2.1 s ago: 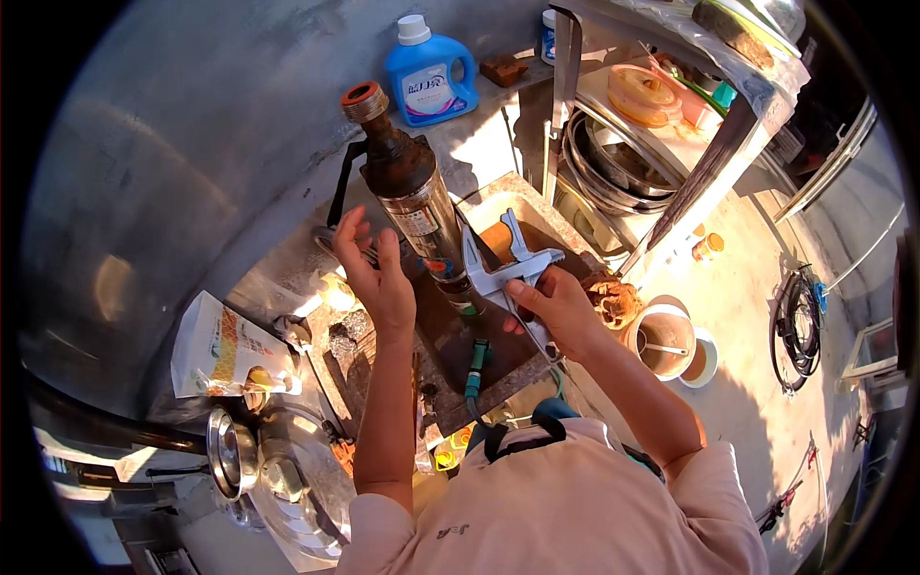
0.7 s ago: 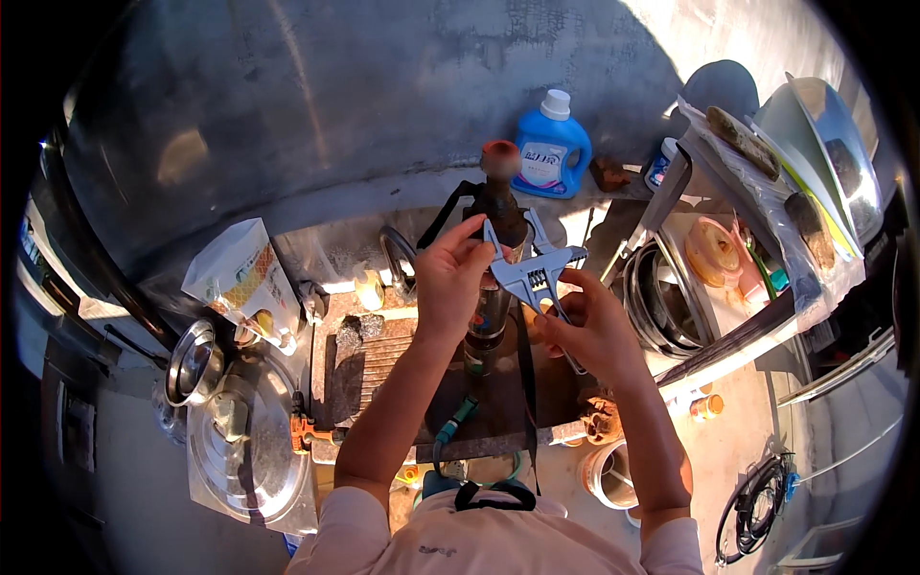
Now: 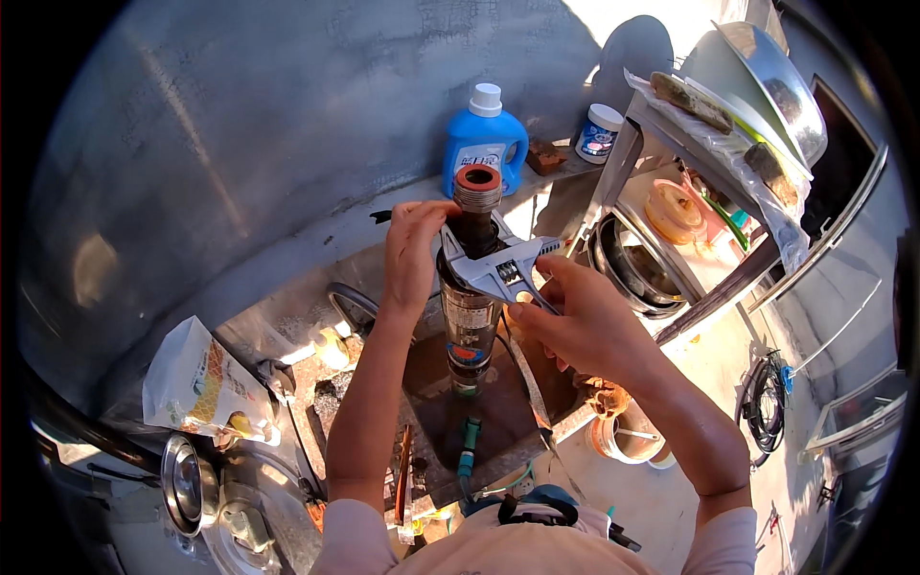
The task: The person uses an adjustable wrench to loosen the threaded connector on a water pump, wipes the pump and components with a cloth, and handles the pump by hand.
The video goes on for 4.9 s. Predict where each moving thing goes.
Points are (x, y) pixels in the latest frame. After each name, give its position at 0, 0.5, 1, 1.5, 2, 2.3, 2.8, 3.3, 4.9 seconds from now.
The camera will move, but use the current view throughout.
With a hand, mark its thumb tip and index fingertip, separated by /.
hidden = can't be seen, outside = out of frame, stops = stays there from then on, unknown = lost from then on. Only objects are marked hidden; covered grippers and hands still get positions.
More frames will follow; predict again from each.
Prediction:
cylindrical steel water pump: (471, 299) (470, 297) (467, 291) (464, 277) (458, 280) (453, 282) (464, 285) (467, 289) (463, 292)
left hand: (435, 211)/(454, 209) (447, 167)/(497, 207) (447, 166)/(506, 202) (442, 179)/(501, 220) (451, 177)/(501, 211) (455, 176)/(502, 208) (440, 174)/(500, 210) (448, 174)/(508, 203) (450, 171)/(509, 197)
right hand: (518, 310)/(537, 301) (514, 320)/(537, 299) (524, 317)/(550, 304) (523, 329)/(544, 273) (522, 332)/(524, 264) (538, 337)/(524, 280) (530, 336)/(522, 280) (539, 335)/(526, 279) (537, 322)/(525, 272)

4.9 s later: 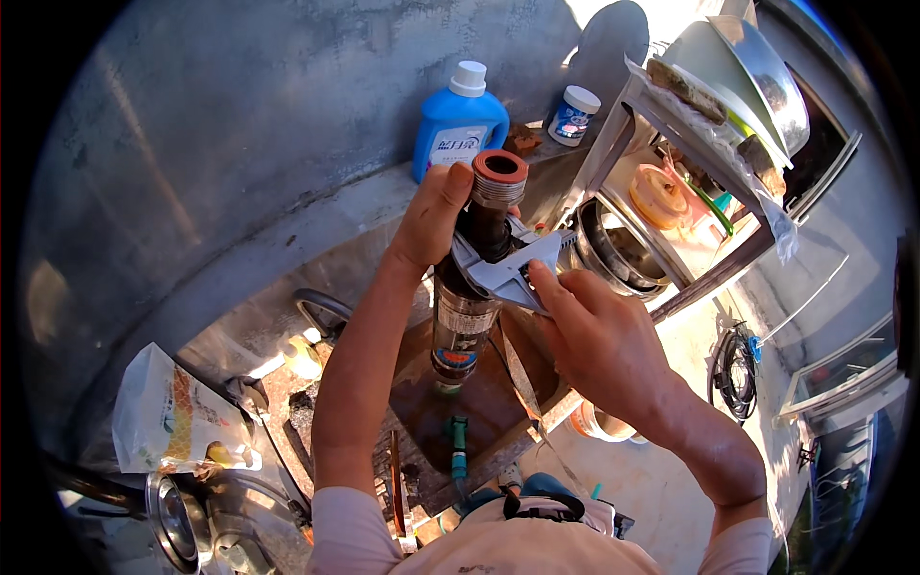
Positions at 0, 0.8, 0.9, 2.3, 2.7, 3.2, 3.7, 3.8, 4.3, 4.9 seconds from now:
silver adjustable wrench: (523, 275) (523, 260) (523, 262) (533, 275) (539, 274) (536, 278) (541, 258) (540, 251) (553, 228) (559, 224)
left hand: (452, 155)/(512, 185) (426, 238)/(409, 195) (449, 262)/(423, 212) (498, 284)/(480, 221) (506, 284)/(484, 230) (492, 295)/(488, 226) (494, 276)/(491, 213) (494, 272)/(495, 209) (502, 263)/(503, 201) (523, 288)/(451, 203)
right hand: (554, 325)/(542, 272) (562, 296)/(533, 239) (564, 296)/(536, 240) (589, 297)/(539, 243) (585, 301)/(544, 240) (580, 295)/(537, 239) (585, 289)/(547, 226) (586, 285)/(550, 224) (567, 256)/(559, 184) (569, 248)/(554, 187)

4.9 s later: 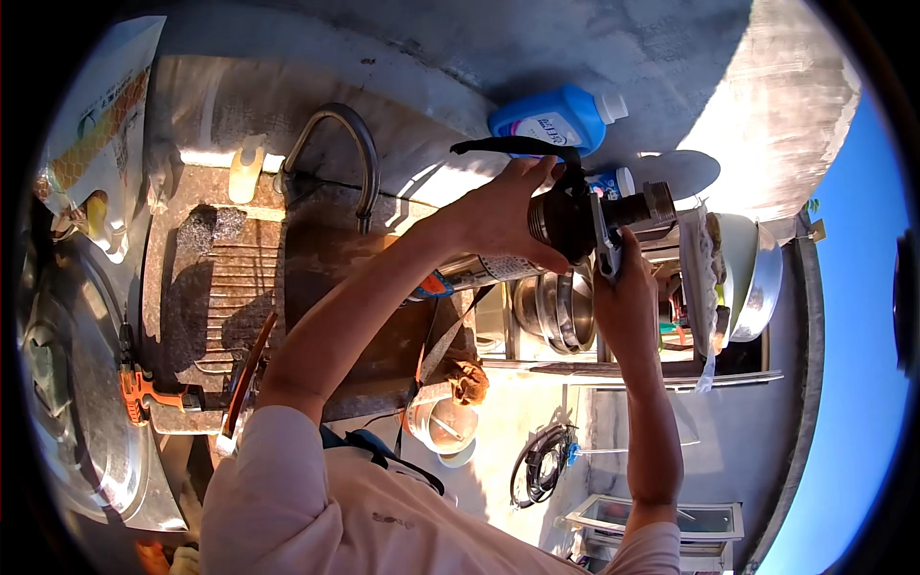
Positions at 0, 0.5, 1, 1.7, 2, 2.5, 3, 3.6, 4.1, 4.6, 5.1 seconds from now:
silver adjustable wrench: (608, 249) (598, 234) (590, 249) (581, 231) (579, 232) (578, 236) (584, 240) (591, 259) (588, 276) (577, 283) (572, 277)
cylindrical steel water pump: (515, 252) (524, 230) (519, 244) (504, 235) (478, 225) (465, 225) (463, 231) (457, 252) (450, 264) (451, 273) (419, 263)
left hand: (555, 269)/(549, 165) (539, 268)/(547, 186) (536, 275)/(547, 189) (526, 269)/(540, 181) (415, 303)/(415, 232) (393, 295)/(396, 238) (392, 286)/(391, 242) (397, 292)/(397, 248) (399, 304)/(399, 258) (401, 303)/(401, 263) (385, 293)/(387, 271)
right hand: (602, 269)/(626, 225) (588, 259)/(616, 216) (595, 275)/(614, 224) (590, 254)/(607, 228) (586, 254)/(607, 229) (583, 261)/(607, 214) (587, 266)/(609, 218) (594, 276)/(602, 222) (611, 285)/(622, 236) (575, 299)/(619, 250) (576, 299)/(618, 257)

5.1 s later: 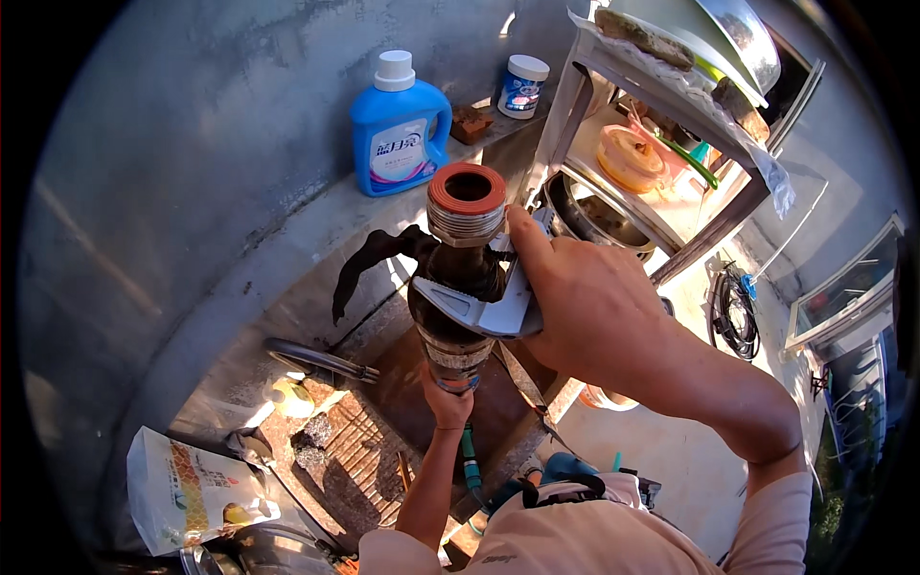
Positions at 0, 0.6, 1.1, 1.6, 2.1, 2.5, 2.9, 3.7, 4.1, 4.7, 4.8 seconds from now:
silver adjustable wrench: (506, 306) (499, 297) (498, 303) (506, 303) (507, 304) (495, 304) (488, 300) (505, 264) (519, 268) (518, 265) (521, 260)
cylindrical steel water pump: (456, 328) (465, 321) (472, 322) (479, 331) (473, 339) (446, 338) (417, 345) (472, 329) (472, 319) (464, 302) (462, 303)
left hand: (454, 374)/(440, 357) (469, 375)/(434, 355) (466, 371)/(434, 352) (477, 375)/(442, 358) (474, 376)/(442, 357) (464, 375)/(442, 360) (464, 389)/(431, 367) (523, 309)/(441, 223) (535, 308)/(451, 228) (521, 362)/(439, 253) (521, 367)/(439, 256)
right hand: (535, 316)/(535, 226) (550, 301)/(529, 215) (557, 303)/(535, 223) (540, 315)/(537, 229) (559, 309)/(542, 232) (531, 327)/(522, 219) (527, 292)/(483, 206) (524, 254)/(453, 200) (535, 257)/(466, 198) (571, 289)/(495, 209) (579, 290)/(503, 210)

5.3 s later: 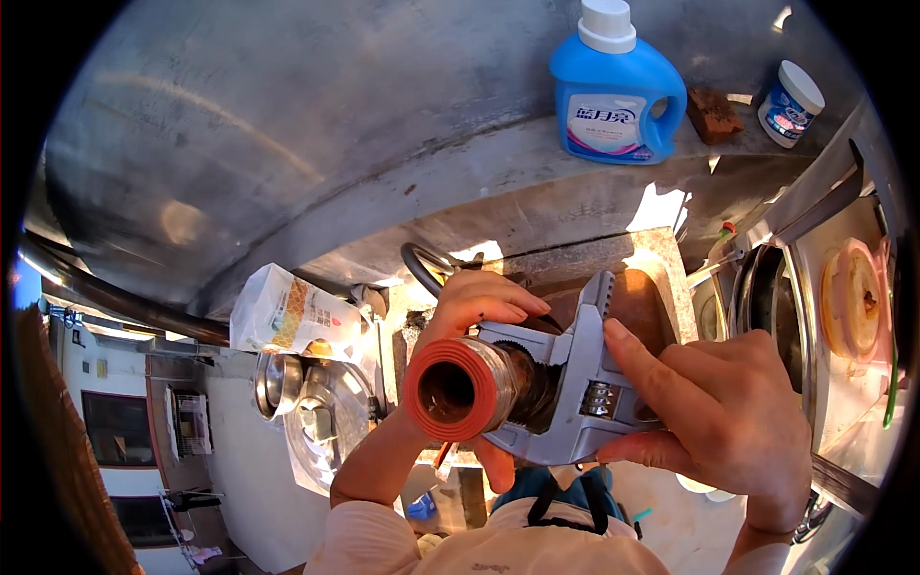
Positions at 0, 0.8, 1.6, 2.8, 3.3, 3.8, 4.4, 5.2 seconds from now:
silver adjustable wrench: (594, 398) (617, 397) (635, 394) (681, 344) (689, 319) (635, 310) (634, 304) (675, 489)
cylindrical steel water pump: (510, 388) (519, 382) (496, 386) (521, 377) (543, 385) (535, 378) (542, 372) (556, 358)
left hand: (499, 476)/(518, 314) (520, 475)/(539, 315) (436, 376)/(525, 296) (416, 350)/(547, 275) (411, 306)/(524, 274) (416, 251)/(499, 263) (452, 249)/(526, 256) (505, 242)/(549, 245)
right hand: (618, 460)/(619, 332) (630, 468)/(638, 328) (649, 443)/(644, 306) (708, 337)/(656, 254) (658, 347)/(642, 354) (590, 327)/(579, 299) (591, 318)/(577, 299) (661, 496)/(656, 497)

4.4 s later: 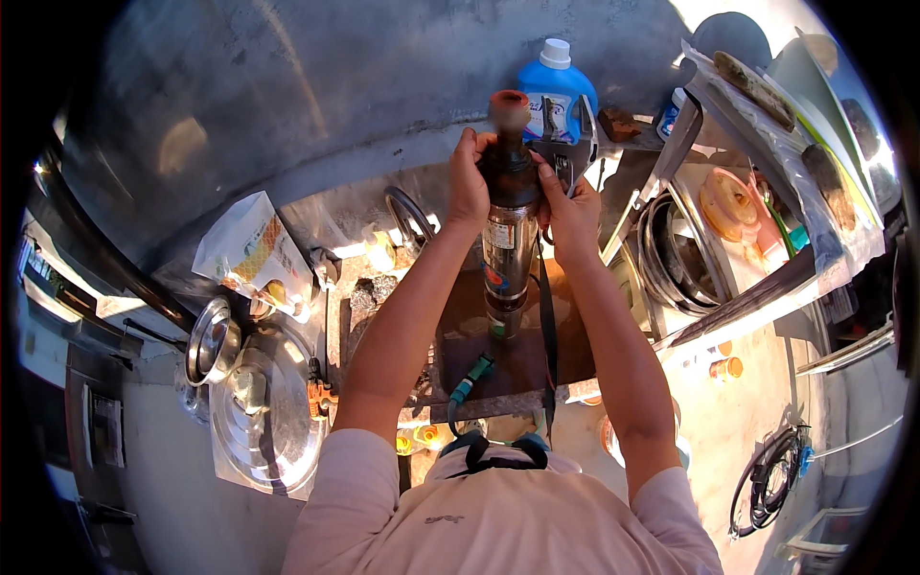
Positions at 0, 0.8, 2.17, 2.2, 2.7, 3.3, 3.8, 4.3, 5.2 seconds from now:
silver adjustable wrench: (566, 161) (623, 435) (595, 496) (595, 496) (598, 492) (601, 497) (601, 492) (597, 496) (606, 459)
left hand: (466, 132)/(505, 145) (494, 136)/(516, 144) (465, 131)/(503, 132) (462, 130)/(503, 132) (459, 133)/(513, 133) (474, 135)/(523, 135) (480, 138)/(526, 137) (473, 138)/(517, 138) (527, 152)/(522, 139)
right hand: (544, 167)/(534, 165) (611, 444)/(605, 449) (588, 501)/(584, 509) (587, 503)/(584, 511) (590, 497)/(586, 505) (593, 501)/(589, 511) (594, 497)/(591, 505) (591, 501)/(587, 509) (599, 473)/(615, 462)

